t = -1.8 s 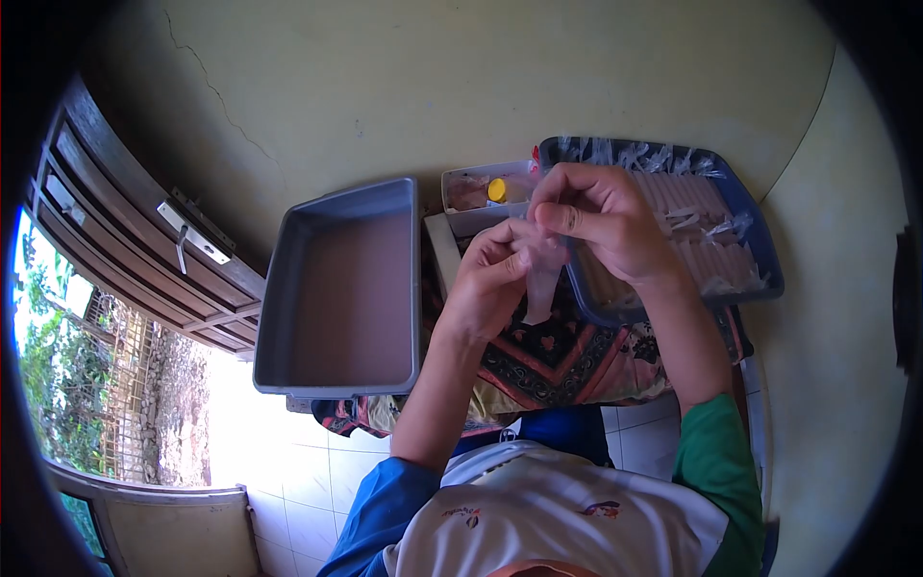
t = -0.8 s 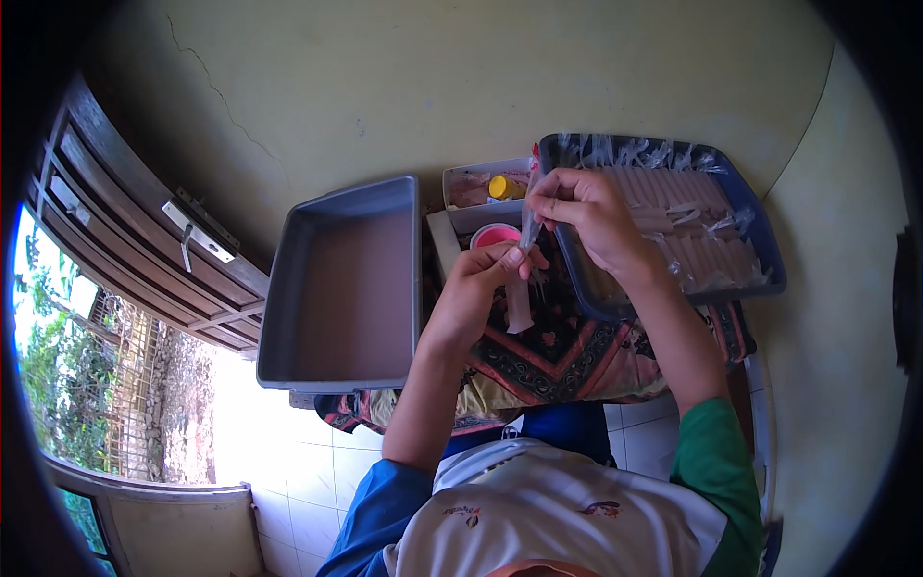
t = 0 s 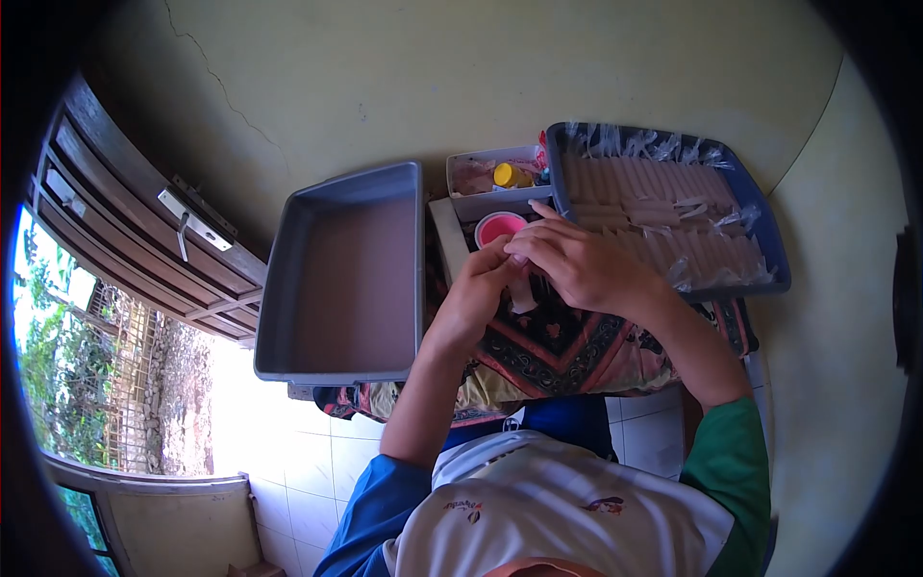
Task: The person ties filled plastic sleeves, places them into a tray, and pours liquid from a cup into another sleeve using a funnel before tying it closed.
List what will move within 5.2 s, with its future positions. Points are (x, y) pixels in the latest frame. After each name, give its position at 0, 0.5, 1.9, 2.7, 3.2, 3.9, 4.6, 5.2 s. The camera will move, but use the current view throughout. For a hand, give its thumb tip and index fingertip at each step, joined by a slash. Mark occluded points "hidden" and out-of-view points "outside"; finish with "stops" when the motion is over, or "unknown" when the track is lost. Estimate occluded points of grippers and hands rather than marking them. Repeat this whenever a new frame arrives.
filled plastic sleeve: (521, 288) (518, 299) (506, 293) (513, 300) (520, 294) (507, 302) (510, 310) (515, 306)
left hand: (523, 252)/(530, 264) (526, 261)/(538, 265) (521, 297)/(520, 284) (526, 300)/(524, 293) (526, 307)/(523, 303) (518, 305)/(513, 293) stops
right hand: (536, 260)/(520, 250) (538, 256)/(537, 249) (548, 265)/(567, 285) (539, 255)/(534, 276) (530, 288)/(540, 289) (515, 291)/(520, 292) (528, 299)/(536, 295) (529, 304)/(532, 292)

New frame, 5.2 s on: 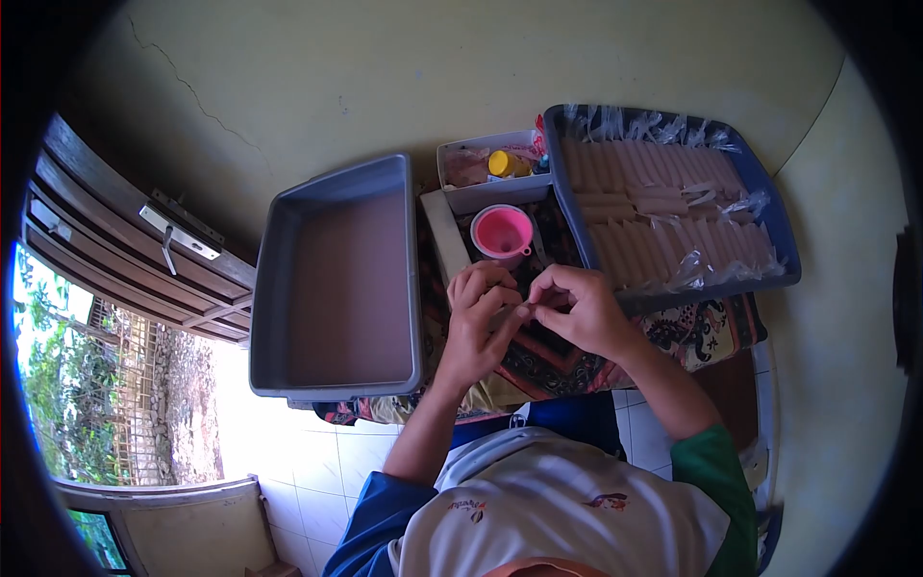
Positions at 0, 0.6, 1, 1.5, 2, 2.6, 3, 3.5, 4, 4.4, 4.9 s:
filled plastic sleeve: (516, 313) (529, 314) (535, 321) (517, 305) (520, 316) (512, 318) (509, 323) (511, 325) (519, 308) (505, 306) (501, 297)
left hand: (524, 313)/(517, 305) (528, 291)/(533, 283) (534, 300)/(529, 288) (508, 292)/(508, 282) (514, 293)/(511, 284) (510, 287)/(518, 289) (493, 284)/(502, 282) (509, 292)/(514, 290) (528, 306)/(527, 296) (517, 302)/(519, 296) (508, 293)/(510, 285)
right hand: (532, 310)/(535, 298) (540, 297)/(554, 293) (542, 296)/(559, 287) (533, 324)/(537, 320) (532, 298)/(533, 289) (525, 320)/(538, 320) (529, 331)/(543, 332) (542, 322)/(546, 309) (529, 313)/(532, 304) (524, 325)/(525, 316) (523, 327)/(527, 320)

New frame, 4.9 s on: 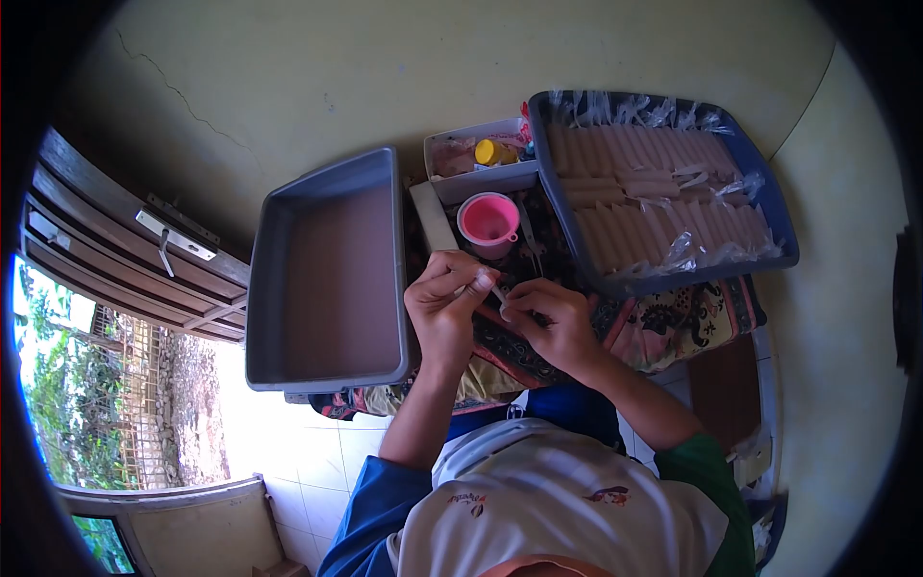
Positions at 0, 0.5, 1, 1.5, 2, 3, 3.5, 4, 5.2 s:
filled plastic sleeve: (485, 283) (527, 274) (521, 254) (561, 232) (647, 179) (692, 185) (700, 180) (692, 182) (688, 184)
left hand: (490, 278)/(492, 269) (487, 288)/(492, 261) (478, 269)/(475, 257) (515, 233)/(512, 227) (629, 175)/(623, 161) (674, 184)/(683, 168) (667, 194)/(677, 182) (670, 193)/(677, 182) (678, 193)/(684, 181)
right hand: (509, 313)/(513, 306) (552, 241)/(554, 250) (583, 229)/(580, 223) (620, 224)/(623, 210) (677, 174)/(675, 166) (712, 166)/(707, 168) (726, 157)/(722, 160) (705, 180)/(704, 171) (704, 178)/(707, 168)

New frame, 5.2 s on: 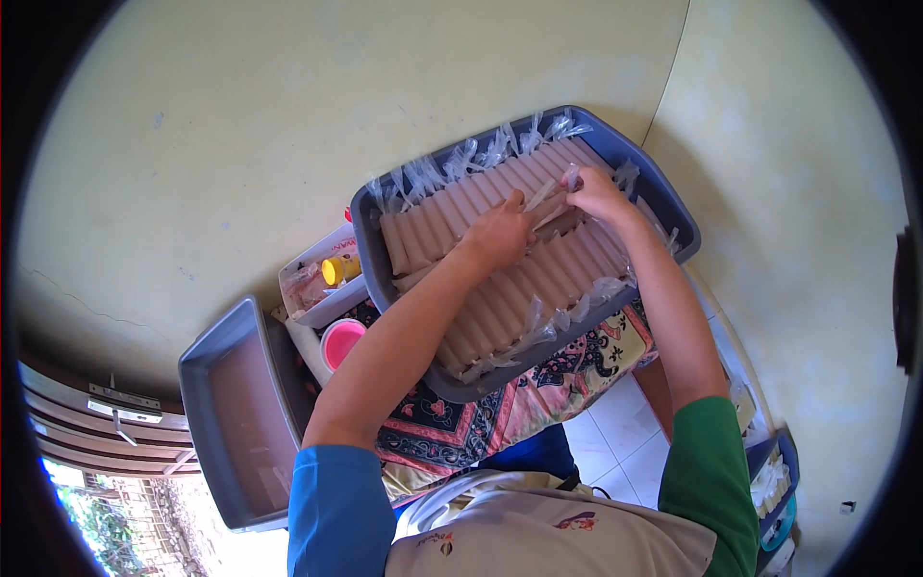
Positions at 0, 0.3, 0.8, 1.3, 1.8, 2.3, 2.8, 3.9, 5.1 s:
left hand: (531, 238)/(535, 220) (531, 237)/(534, 217) (500, 241)/(500, 229) (476, 301)/(478, 287) (394, 408)/(393, 398) (358, 423)/(347, 409) (357, 433)/(331, 412) (361, 432)/(329, 411) (352, 413)/(339, 391)
right hand: (564, 200)/(565, 186) (575, 181)/(582, 155) (554, 191)/(554, 189) (543, 258)/(546, 255) (454, 399)/(451, 401) (375, 432)/(368, 427) (359, 423)/(347, 415) (351, 412)/(344, 407) (347, 402)/(342, 397)

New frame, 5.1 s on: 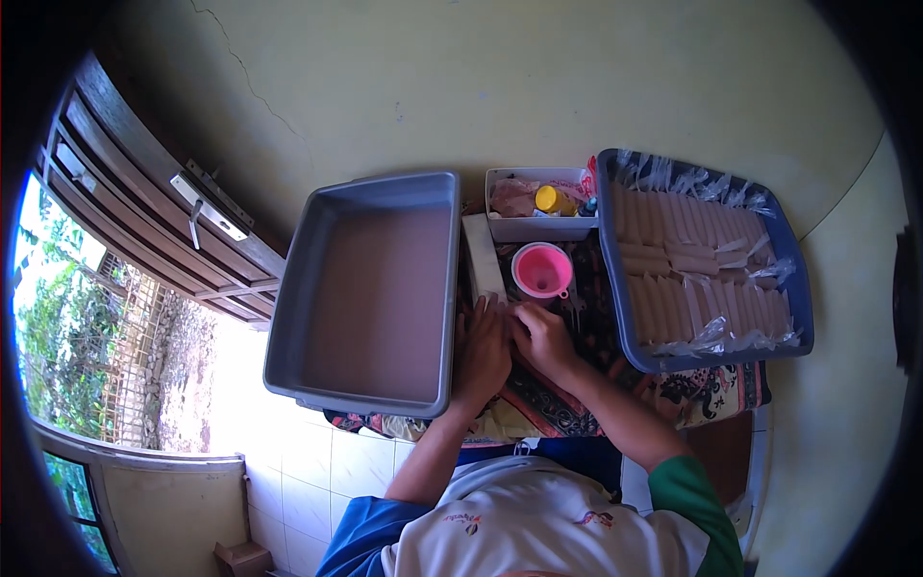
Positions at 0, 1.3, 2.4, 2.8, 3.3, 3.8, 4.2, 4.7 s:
clear plastic sleeve: (493, 306) (532, 357) (530, 346) (544, 331) (550, 328) (557, 333) stops
pink funnel: (542, 270) (542, 270) (549, 257) (601, 245) (609, 258) (615, 256) (610, 265) (610, 267)
left hand: (504, 334)/(501, 306) (529, 332)/(529, 324) (522, 322)/(523, 321) (536, 305)/(533, 302) (545, 301)/(543, 296) (551, 306)/(550, 302) stops
right hand: (513, 320)/(512, 313) (546, 328)/(542, 322) (555, 288)/(556, 282) (633, 280)/(627, 268) (656, 282)/(644, 273) (663, 279)/(651, 269) (662, 280)/(648, 276) (649, 296)/(641, 287)

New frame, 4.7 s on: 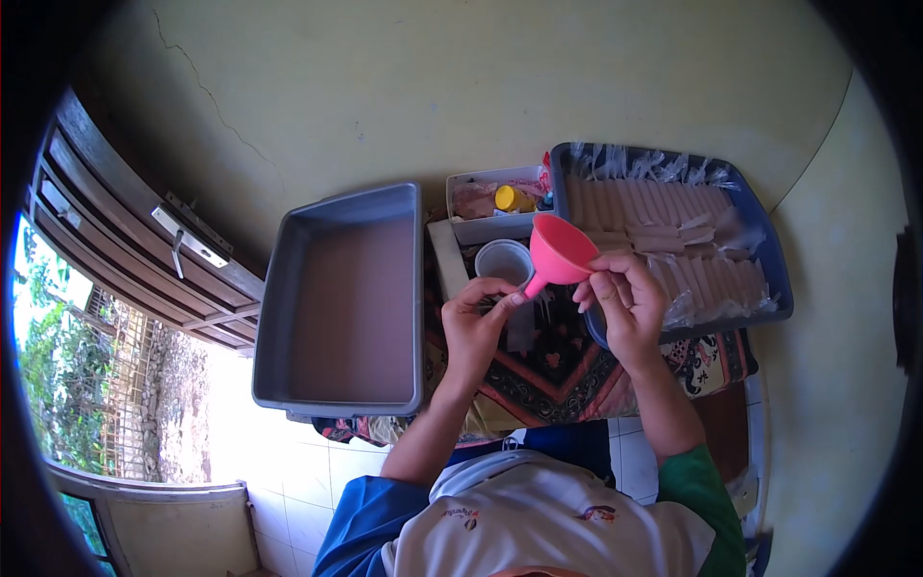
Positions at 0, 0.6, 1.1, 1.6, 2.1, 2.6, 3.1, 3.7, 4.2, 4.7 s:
clear plastic sleeve: (521, 325) (510, 338) (499, 359) (502, 373) (502, 380) (510, 341) stops
pink funnel: (561, 252) (519, 273) (475, 312) (486, 328) (495, 335) (505, 291) (506, 279) stops
translucent plastic cup: (503, 265) (503, 265) (503, 265) (496, 271) (480, 270) (497, 243) (508, 225) (506, 229) (496, 234) (496, 238)
left hand: (517, 298)/(513, 293) (518, 310)/(510, 290) (487, 342)/(482, 330) (496, 358)/(490, 342) (502, 367)/(496, 350) (513, 327)/(507, 307) (513, 315)/(505, 293) stops
right hand: (598, 273)/(590, 266) (547, 300)/(543, 291) (528, 295)/(521, 317) (517, 280)/(520, 296) (527, 280)/(536, 301) (550, 251)/(575, 269) (559, 233)/(590, 258) (560, 229)/(577, 253) (554, 238)/(581, 263) (553, 241)/(581, 265)

